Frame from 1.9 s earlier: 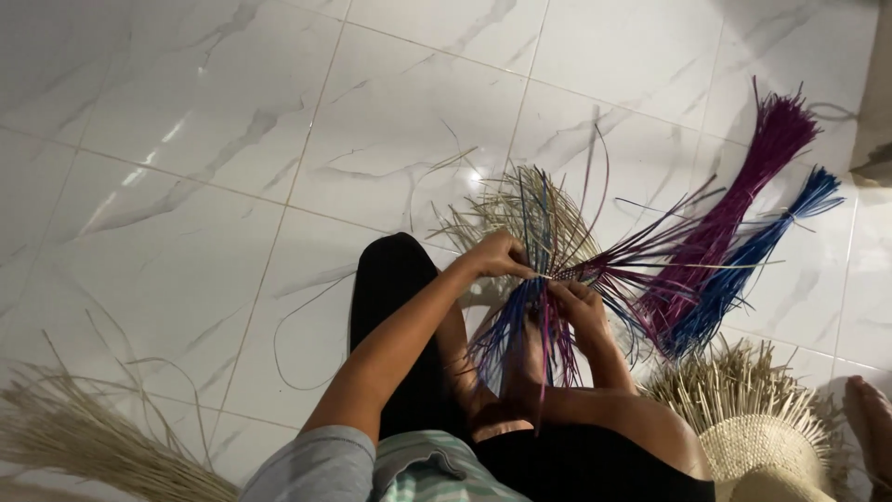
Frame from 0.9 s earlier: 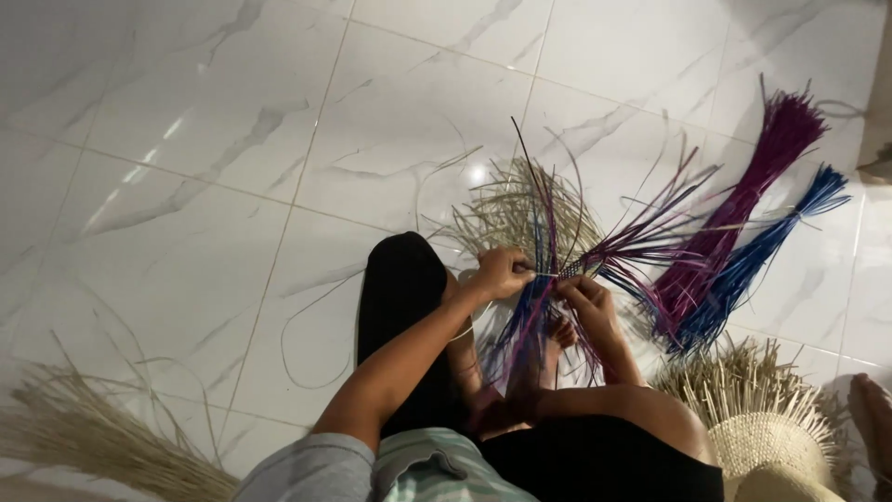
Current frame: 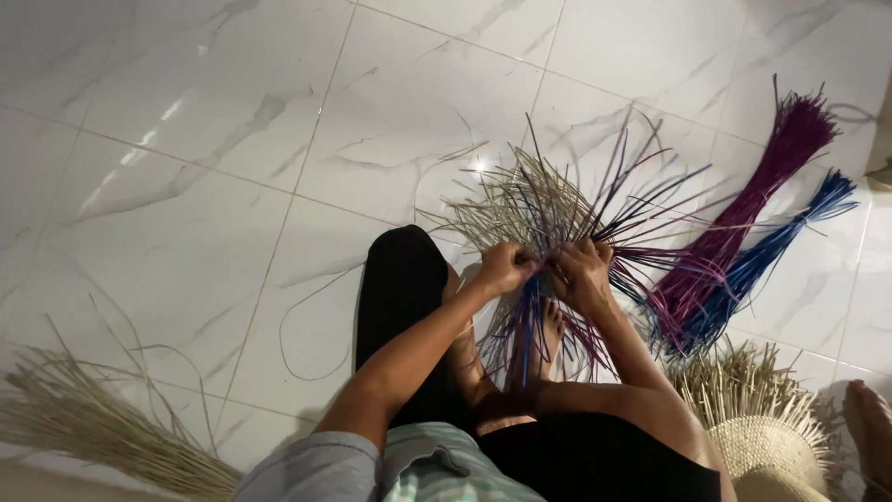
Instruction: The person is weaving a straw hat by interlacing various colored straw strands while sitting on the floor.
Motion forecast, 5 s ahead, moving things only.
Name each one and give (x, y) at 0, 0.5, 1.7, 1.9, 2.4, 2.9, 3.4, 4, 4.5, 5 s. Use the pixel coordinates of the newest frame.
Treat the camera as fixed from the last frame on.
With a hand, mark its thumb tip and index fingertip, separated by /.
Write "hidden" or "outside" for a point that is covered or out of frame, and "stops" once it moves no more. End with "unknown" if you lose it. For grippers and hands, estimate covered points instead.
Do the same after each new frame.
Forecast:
left hand: (534, 268)/(533, 263) (542, 263)/(534, 255) (544, 265)/(543, 262) (546, 266)/(544, 262) (551, 266)/(545, 267) (548, 263)/(538, 271) (550, 269)/(531, 274) (558, 273)/(532, 275) (558, 267)/(538, 280) (568, 261)/(545, 269)
right hand: (544, 265)/(551, 263) (544, 260)/(561, 264) (553, 275)/(558, 272) (558, 270)/(570, 275) (565, 260)/(568, 258) (555, 286)/(552, 280) (556, 266)/(564, 262) (572, 263)/(570, 260) (563, 279)/(564, 272) (560, 272)/(564, 264)

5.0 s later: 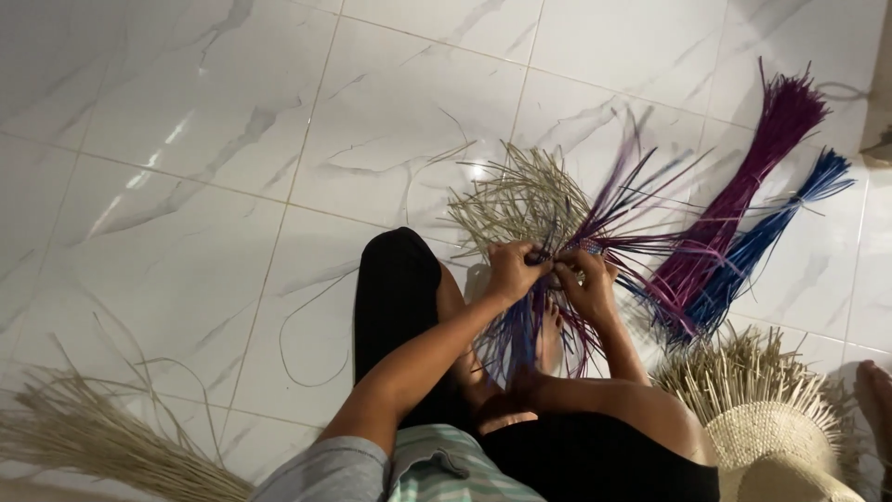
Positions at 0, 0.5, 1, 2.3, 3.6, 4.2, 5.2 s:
left hand: (561, 256)/(540, 264) (555, 253)/(528, 270) (531, 268)/(523, 261) (528, 260)/(527, 259) (539, 259)/(539, 260) stops
right hand: (555, 267)/(558, 259) (555, 265)/(560, 261) (552, 274)/(552, 278) (532, 255)/(544, 252) (546, 259)/(557, 253) (548, 272)/(549, 265) (554, 258)/(564, 256)

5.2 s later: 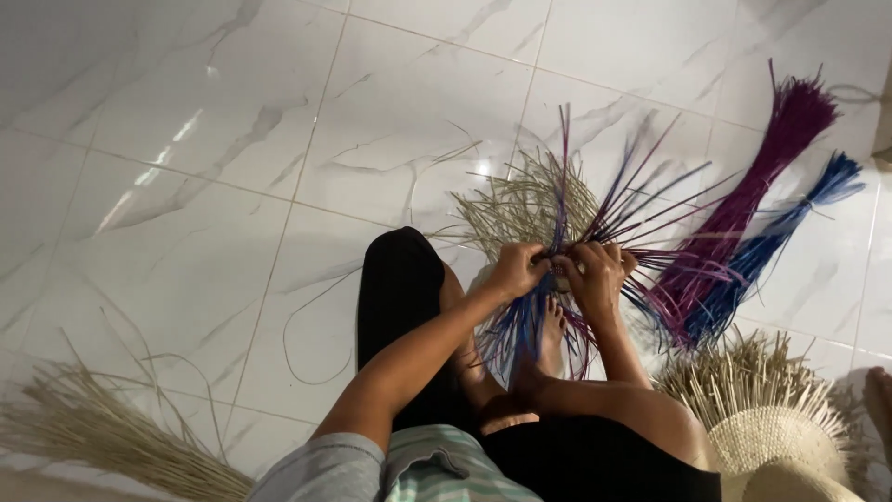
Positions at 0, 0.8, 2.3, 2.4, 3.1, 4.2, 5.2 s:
partly woven multicolored straw hat: (560, 259) (559, 260) (565, 261) (566, 261) (577, 268) (581, 278) (581, 278)
left hand: (550, 263)/(548, 260) (545, 263)/(532, 264) (549, 270)/(533, 266) (551, 269)/(532, 268) (564, 265)/(535, 272) (413, 215)/(410, 215) (571, 273)/(571, 273)
right hand: (557, 258)/(568, 257) (556, 267)/(564, 269) (569, 269)/(565, 255) (571, 270)/(567, 258) (536, 335)/(524, 326) (668, 353)/(661, 344) (606, 249)/(605, 254)

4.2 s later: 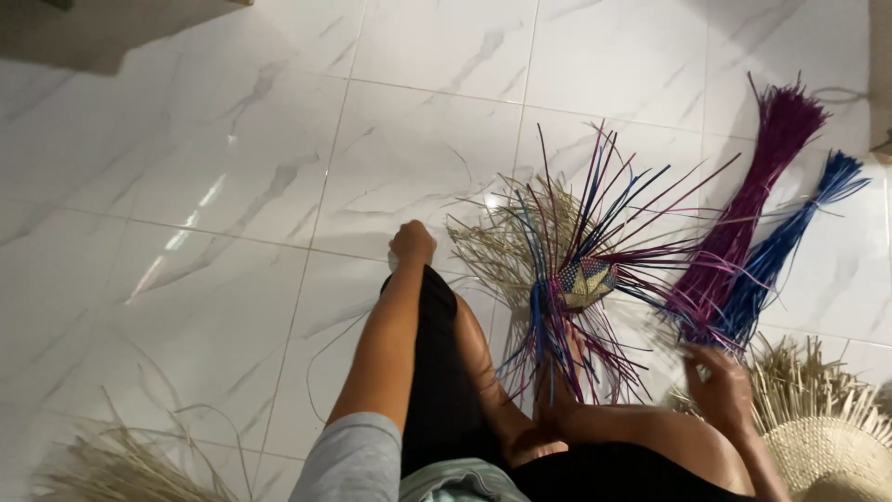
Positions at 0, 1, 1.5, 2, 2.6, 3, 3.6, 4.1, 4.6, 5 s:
long purple straw strand: hidden hidden hidden hidden (708, 294) (783, 263) (736, 275) (651, 284) (585, 283) (645, 270)
left hand: (425, 243)/(422, 244) (572, 280)/(570, 280) (436, 254)/(433, 254) (442, 259)/(438, 261) (448, 262)/(444, 262) (486, 251)/(483, 237) (533, 268)/(531, 266) (558, 285)/(559, 285) (579, 287)/(581, 296) (555, 282)/(561, 284)
right hand: (689, 357)/(682, 348) (606, 256)/(605, 260) (759, 286)/(749, 290) (663, 285)/(669, 287) (702, 287)/(706, 287) (825, 297)/(871, 282) (817, 308)/(814, 298) (742, 283)/(729, 273) (587, 285)/(592, 283) (736, 263)/(727, 269)

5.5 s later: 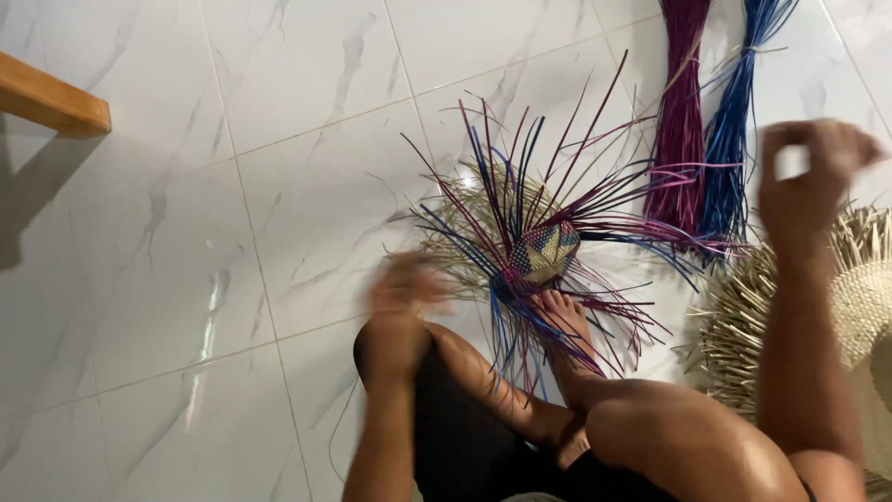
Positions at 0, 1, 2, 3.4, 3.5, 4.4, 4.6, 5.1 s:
partly woven multicolored straw hat: (539, 255) (539, 255) (539, 255) (539, 255) (539, 255) (539, 255) (539, 255) (516, 260)
long purple straw strand: (648, 188) (554, 217) (599, 185) (675, 169) (639, 192) (487, 301) (506, 274) (490, 273)
thin purple straw offcut: hidden hidden hidden (248, 237) (292, 275) (319, 275) stops
left hand: (420, 281)/(423, 260) (422, 291)/(425, 278) (563, 255)/(564, 244) (272, 303)/(280, 296) (299, 311)/(305, 306) (478, 310)/(481, 304) (451, 298)/(449, 292) (417, 291)/(410, 284)
right hand: (764, 138)/(765, 150) (690, 149)/(693, 149) (577, 227)/(587, 219) (627, 181)/(631, 191) (645, 175)/(647, 178) (496, 299)/(498, 297) (527, 273)/(529, 270) (498, 278)/(500, 273)

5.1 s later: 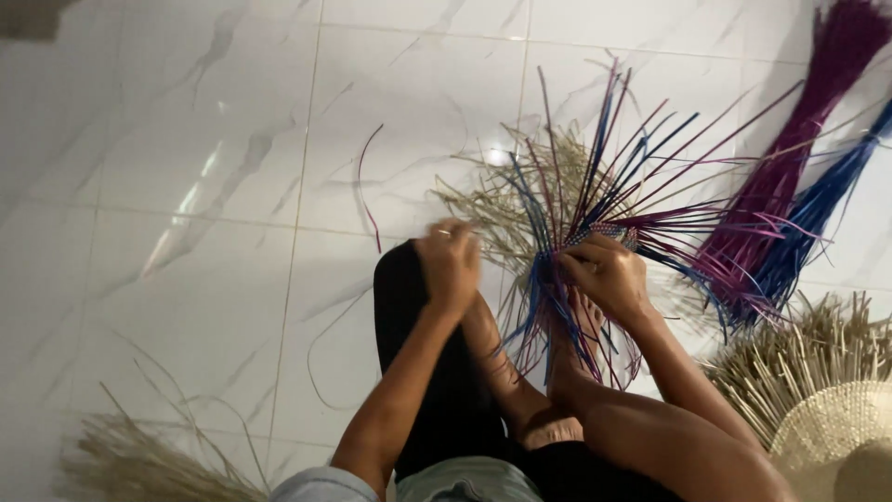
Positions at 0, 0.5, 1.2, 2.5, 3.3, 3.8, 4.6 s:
left hand: (479, 240)/(477, 230) (533, 248)/(536, 246) (563, 255)/(564, 254) (565, 263)/(566, 258) (569, 260)/(567, 258) stops
right hand: (563, 260)/(567, 257) (566, 256)/(571, 254) (599, 258)/(604, 255) (577, 262)/(584, 259) (582, 267)/(579, 258) (581, 273)/(582, 269) (585, 278)/(581, 273)

